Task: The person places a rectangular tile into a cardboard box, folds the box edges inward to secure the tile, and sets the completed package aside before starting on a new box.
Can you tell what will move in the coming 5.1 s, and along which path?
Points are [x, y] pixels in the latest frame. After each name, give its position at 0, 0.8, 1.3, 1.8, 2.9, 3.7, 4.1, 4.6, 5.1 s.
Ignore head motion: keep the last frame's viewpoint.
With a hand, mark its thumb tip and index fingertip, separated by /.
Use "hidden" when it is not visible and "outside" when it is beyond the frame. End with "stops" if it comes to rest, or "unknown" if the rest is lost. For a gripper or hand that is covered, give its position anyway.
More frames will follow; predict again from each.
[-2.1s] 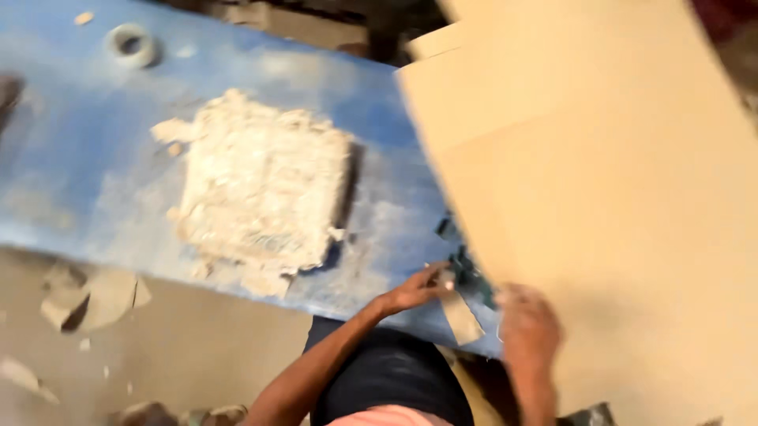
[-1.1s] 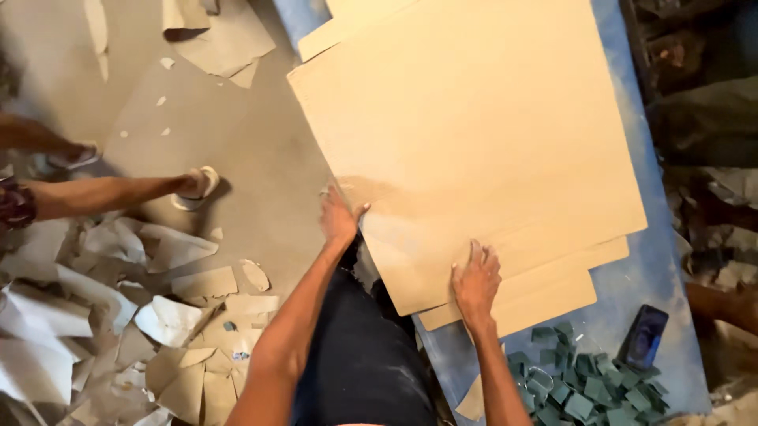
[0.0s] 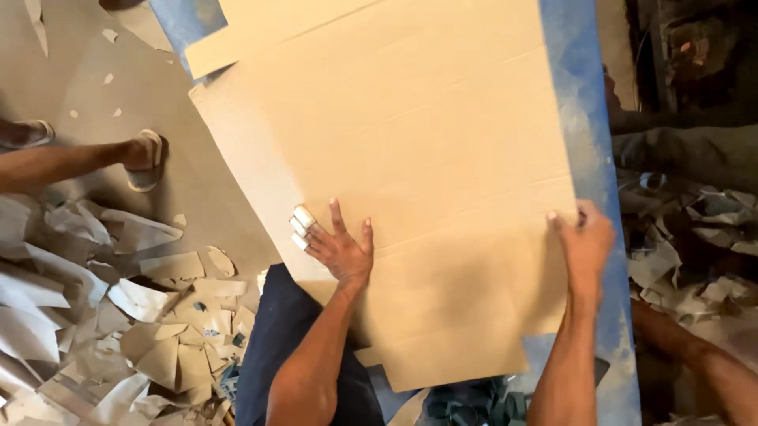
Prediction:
flat-fold cardboard box with yellow outside: [397, 166] [413, 176] [422, 182] [473, 215] [499, 256] stops
dark green plastic corner protector: hidden hidden hidden hidden hidden hidden [356, 419] outside outside
dark green plastic corner protector: hidden hidden hidden hidden hidden [450, 396] outside outside [421, 423]
left hand: [369, 218]/[332, 199] [393, 225]/[346, 200] [381, 289]/[342, 249] [362, 347]/[359, 314] [458, 379]/[463, 372] [343, 417]/[355, 407] [353, 419]/[363, 408] outside/[369, 423] outside
right hand: [545, 214]/[561, 203] [385, 378]/[384, 369] [402, 423]/outside outside outside [426, 409]/[437, 395] outside outside outside/[417, 423]

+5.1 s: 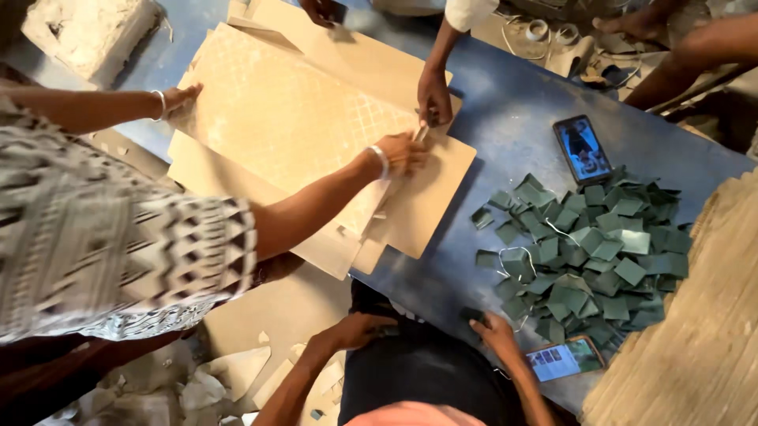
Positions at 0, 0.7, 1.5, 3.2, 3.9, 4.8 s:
flat-fold cardboard box with yellow outside: [317, 140] [317, 140] [317, 140] [257, 98] [303, 126] [298, 119]
dark green plastic corner protector: [386, 329] [255, 181] [220, 135] [205, 126] hidden hidden
dark green plastic corner protector: [474, 316] [422, 228] [448, 224] hidden hidden hidden
left hand: [382, 333]/[397, 321] [255, 184]/[257, 194] [217, 122]/[226, 141] [201, 126]/[187, 128] [231, 132]/[228, 123] [213, 122]/[199, 124]
right hand: [470, 322]/[474, 320] [424, 231]/[426, 243] [448, 217]/[448, 213] unknown

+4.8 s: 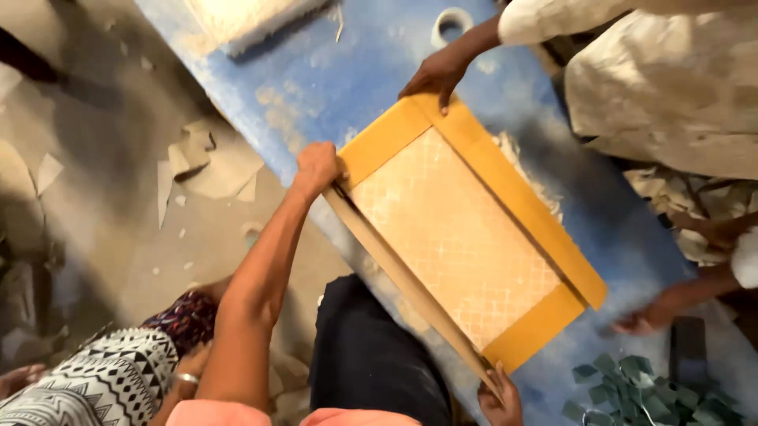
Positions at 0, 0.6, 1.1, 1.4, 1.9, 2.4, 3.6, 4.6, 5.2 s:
flat-fold cardboard box with yellow outside: [456, 243] [495, 280] [565, 310] [591, 302] [744, 312] hidden hidden hidden hidden
flat-fold cardboard box with yellow outside: hidden hidden outside outside outside outside [401, 271] [402, 282] [437, 299]
left hand: [347, 167]/[329, 160] [400, 312]/[422, 293] [448, 312]/[476, 299] [466, 309]/[474, 308] unknown
right hand: [504, 378]/[489, 369] [495, 396]/[476, 372] outside outside outside outside [425, 388]/[432, 361] [459, 345]/[459, 314] outside

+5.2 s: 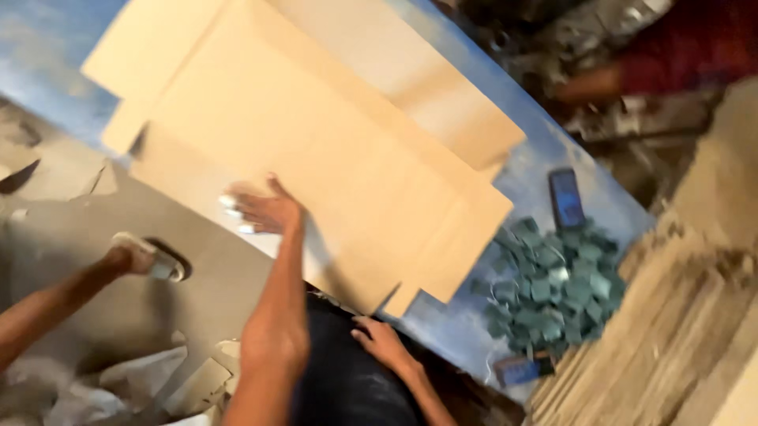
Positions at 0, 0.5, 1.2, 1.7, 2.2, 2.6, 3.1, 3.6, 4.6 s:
flat-fold cardboard box with yellow outside: [314, 148] [309, 138] [380, 136] stops
dark green plastic corner protector: hidden hidden [424, 380] [381, 344] [335, 322] [345, 367] [369, 380] [372, 354] [195, 166]
dark green plastic corner protector: hidden hidden hidden hidden [488, 336] [434, 371] [440, 367] [459, 279] [451, 271]
left hand: [271, 175]/[228, 192] [361, 313]/[348, 281] [421, 388]/[416, 337] [388, 349]/[391, 337] [333, 323]/[335, 316] [345, 360]/[345, 352] [365, 392]/[368, 371] [377, 356]/[370, 343] [200, 164]/[195, 172]
right hand: [353, 335]/[354, 318] [450, 352]/[457, 337] [442, 376]/[429, 365] [493, 359]/[498, 341] [493, 340]/[499, 329] [439, 369]/[441, 358] [439, 369]/[437, 358] [457, 282]/[453, 282] [454, 266]/[449, 268]

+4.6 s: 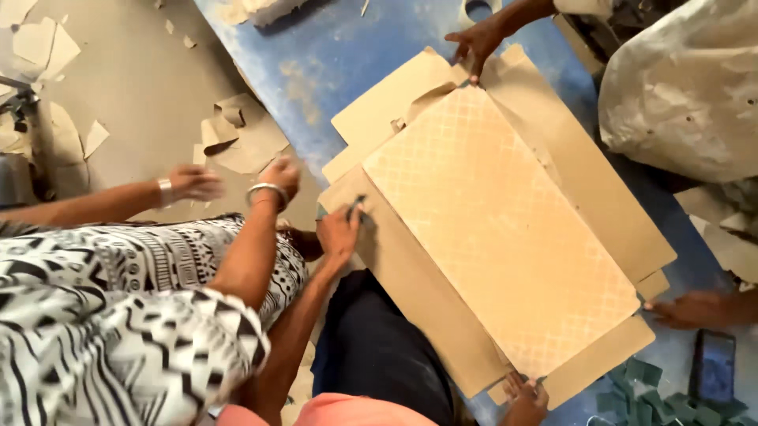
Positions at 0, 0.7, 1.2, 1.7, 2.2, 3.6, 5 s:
flat-fold cardboard box with yellow outside: [497, 225] [484, 239] [481, 230] [503, 233] [467, 246] [468, 211] outside
dark green plastic corner protector: [356, 206] [347, 171] [350, 159] hidden hidden hidden hidden
dark green plastic corner protector: [529, 381] [512, 390] hidden hidden hidden hidden hidden
left hand: [361, 207]/[353, 209] [347, 171]/[336, 177] [351, 162]/[327, 131] [353, 161]/[365, 141] [368, 165]/[350, 142] [424, 297]/[451, 279] [504, 415]/[505, 399]
right hand: [535, 378]/[528, 377] [523, 382]/[505, 370] unknown

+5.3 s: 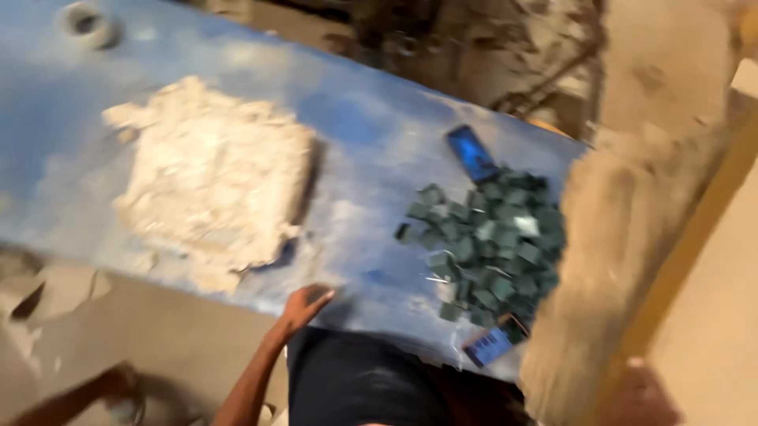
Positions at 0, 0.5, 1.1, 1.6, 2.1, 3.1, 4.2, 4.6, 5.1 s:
flat-fold cardboard box with yellow outside: [705, 308] [126, 176] [101, 191] [86, 193] [139, 188] [205, 157] [300, 233] stops
dark green plastic corner protector: hidden hidden hidden hidden hidden hidden [398, 366] [371, 403] [382, 391]
dark green plastic corner protector: hidden hidden hidden hidden hidden hidden hidden [471, 296] [461, 335]
left hand: [330, 296]/[326, 290] [142, 260]/[93, 262] [167, 280]/[173, 278] [162, 229]/[126, 264] [179, 232]/[144, 265] [273, 316]/[248, 293] [390, 363]/[386, 356] [362, 417]/[368, 397] [375, 398]/[386, 384]
right hand: [615, 384]/[612, 389] [249, 281]/[248, 275] [222, 312]/[208, 283] [230, 281]/[230, 276] [266, 109]/[269, 97] [369, 318]/[373, 306] [432, 364]/[426, 363] [480, 313]/[471, 305] [462, 333]/[461, 326]

